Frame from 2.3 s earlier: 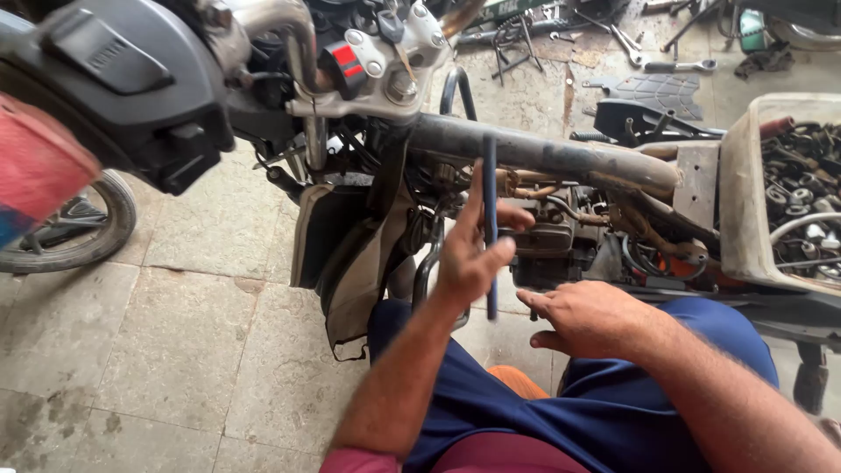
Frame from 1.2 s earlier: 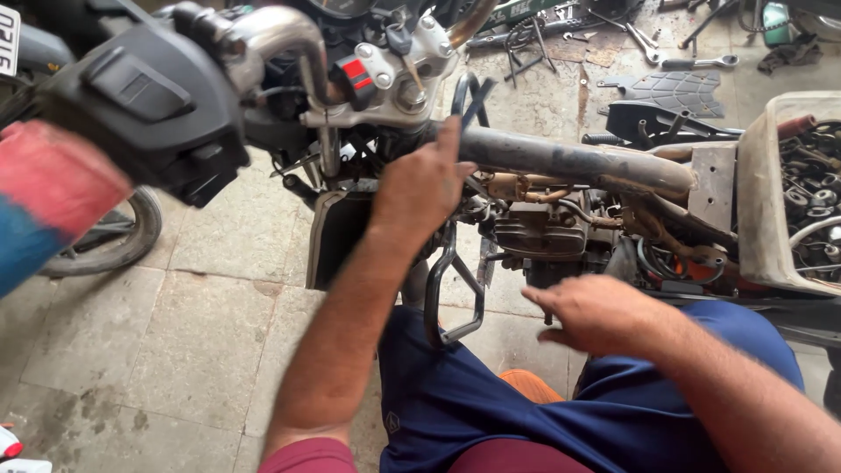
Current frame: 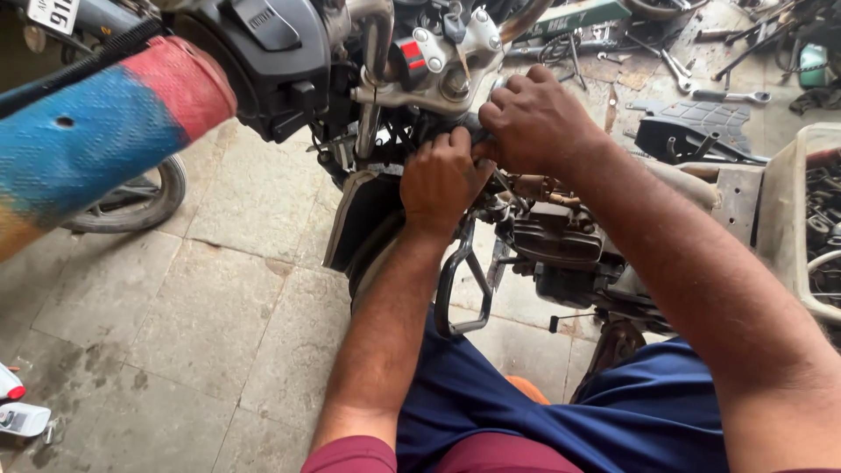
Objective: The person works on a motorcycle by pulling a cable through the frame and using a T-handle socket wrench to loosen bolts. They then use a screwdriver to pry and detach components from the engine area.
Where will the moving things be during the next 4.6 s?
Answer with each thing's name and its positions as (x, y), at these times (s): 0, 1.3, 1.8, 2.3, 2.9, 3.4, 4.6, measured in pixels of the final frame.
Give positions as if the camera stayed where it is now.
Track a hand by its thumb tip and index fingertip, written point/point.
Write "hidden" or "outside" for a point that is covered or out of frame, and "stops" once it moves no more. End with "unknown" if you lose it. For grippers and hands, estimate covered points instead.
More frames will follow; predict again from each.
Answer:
blue T-handle socket wrench: (478, 137) (479, 179) (477, 153) (483, 138) (478, 139) (481, 145) (518, 303)
left hand: (491, 161)/(463, 150) (500, 191)/(465, 174) (479, 183)/(468, 173) (477, 150)/(467, 156) (468, 148)/(461, 157) (493, 183)/(465, 166) outside
right hand: (476, 149)/(504, 119) (480, 197)/(505, 164) (473, 177)/(474, 133) (481, 151)/(488, 113) (474, 152)/(493, 115) (476, 180)/(492, 131) (516, 311)/(541, 296)

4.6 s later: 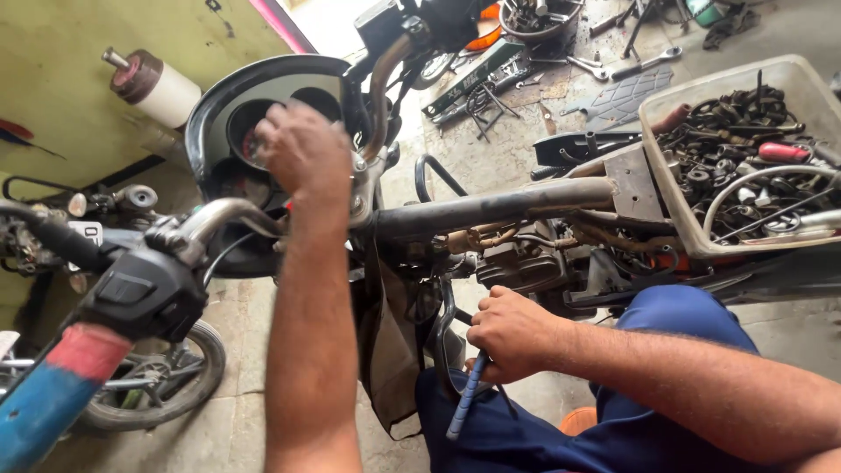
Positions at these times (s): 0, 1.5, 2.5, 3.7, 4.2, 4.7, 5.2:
blue T-handle socket wrench: (478, 365) (484, 364) (489, 379) (397, 242) (398, 238) (391, 228) (394, 226)
left hand: (335, 128)/(291, 116) (460, 319)/(460, 312) (467, 358)/(465, 353) (476, 258)/(455, 241) (470, 306)/(467, 300) (322, 148)/(304, 122) (315, 144)/(309, 143)
right hand: (478, 374)/(496, 349) (498, 374)/(508, 368) (496, 384)/(510, 370) (391, 246)/(405, 238) (396, 237)/(408, 235) (392, 231)/(400, 229) (381, 239)/(390, 231)

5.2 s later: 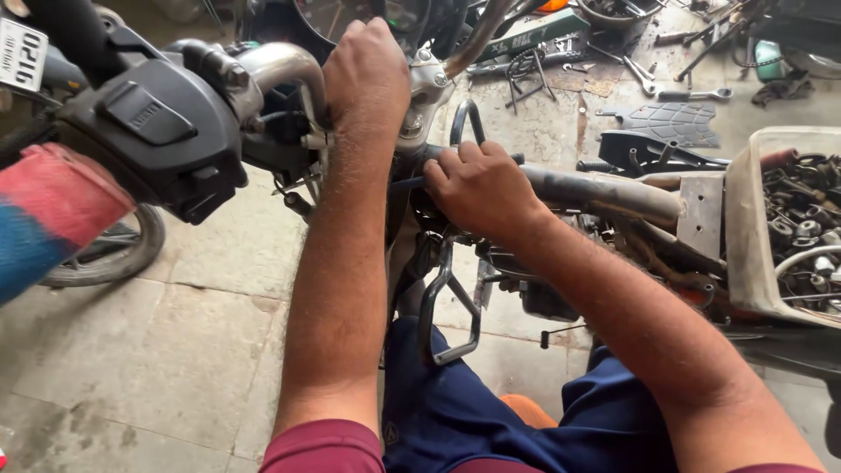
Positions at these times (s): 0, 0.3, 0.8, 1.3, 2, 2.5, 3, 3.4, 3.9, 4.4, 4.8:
blue T-handle socket wrench: (453, 172) (459, 174) (456, 174) (456, 174) (432, 171) (446, 206) (445, 226) (427, 205) (420, 181) (421, 217) (426, 208)
left hand: (384, 46)/(375, 43) (380, 51)/(369, 48) (376, 52)/(361, 49) (377, 40)/(365, 43) (418, 196)/(415, 175) (425, 235)/(434, 215) (507, 223)/(483, 182) (497, 231)/(486, 220) (482, 225)/(475, 206) (494, 236)/(490, 214) (500, 225)/(489, 205)
right hand: (434, 182)/(447, 176) (434, 182)/(450, 180) (433, 184)/(448, 182) (433, 184)/(450, 183) (428, 182)/(441, 183) (445, 219)/(446, 203) (428, 266)/(422, 236) (429, 237)/(462, 155) (428, 198)/(410, 165) (442, 245)/(439, 232) (448, 202)/(427, 203)

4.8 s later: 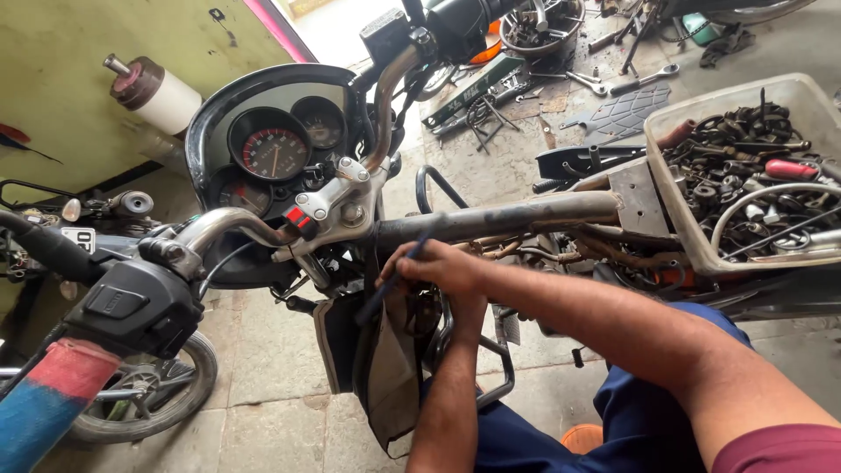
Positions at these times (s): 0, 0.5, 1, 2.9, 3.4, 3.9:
left hand: (480, 265)/(465, 249) (474, 265)/(466, 254) (465, 260)/(464, 245) (452, 260)/(463, 244) (471, 263)/(458, 249) (502, 205)/(484, 179)
right hand: (396, 271)/(383, 275) (413, 274)/(422, 275) (410, 274)/(390, 248) (404, 287)/(371, 283) (392, 263)/(398, 279) (394, 276)/(404, 269)

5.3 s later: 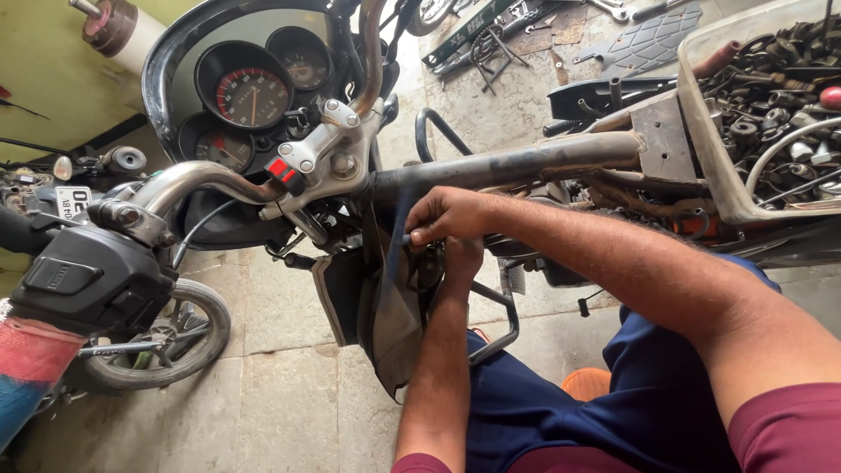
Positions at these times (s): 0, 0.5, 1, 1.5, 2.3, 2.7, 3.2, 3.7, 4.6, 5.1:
left hand: (476, 227)/(465, 211) (488, 223)/(474, 202) (477, 218)/(466, 205) (472, 220)/(464, 202) (480, 221)/(470, 205) (477, 225)/(467, 206) (473, 220)/(458, 203) (472, 221)/(471, 208) (469, 227)/(458, 207) (472, 227)/(472, 235)
right hand: (416, 245)/(406, 240) (379, 252)/(386, 215) (399, 243)/(391, 231) (398, 260)/(381, 248) (401, 262)/(384, 262) (379, 239)/(389, 254) (396, 244)/(383, 241) (387, 222)/(387, 237) (401, 255)/(386, 244) (407, 243)/(394, 237)

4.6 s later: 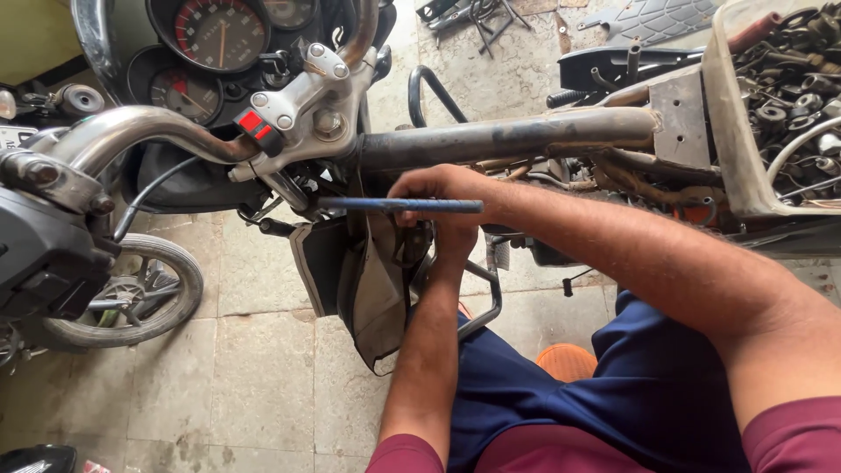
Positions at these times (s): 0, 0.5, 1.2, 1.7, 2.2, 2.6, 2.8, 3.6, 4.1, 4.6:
blue T-handle socket wrench: (399, 205) (405, 200) (412, 197) (403, 206) (403, 206) (406, 209) (401, 209) (397, 202) (405, 215) (422, 198)
left hand: (469, 199)/(460, 177) (472, 199)/(471, 207) (475, 201)/(467, 203) (472, 200)/(465, 197) (475, 199)/(470, 205) (471, 199)/(464, 196) (474, 198)/(462, 196) (457, 206)/(465, 192) stops
right hand: (404, 223)/(388, 210) (411, 210)/(397, 203) (406, 176)/(404, 186) (415, 209)/(404, 204) (419, 206)/(414, 202) (417, 217)/(401, 200) (414, 211)/(406, 205) (396, 234)/(401, 218) (401, 219)/(386, 218) (417, 213)/(420, 206)

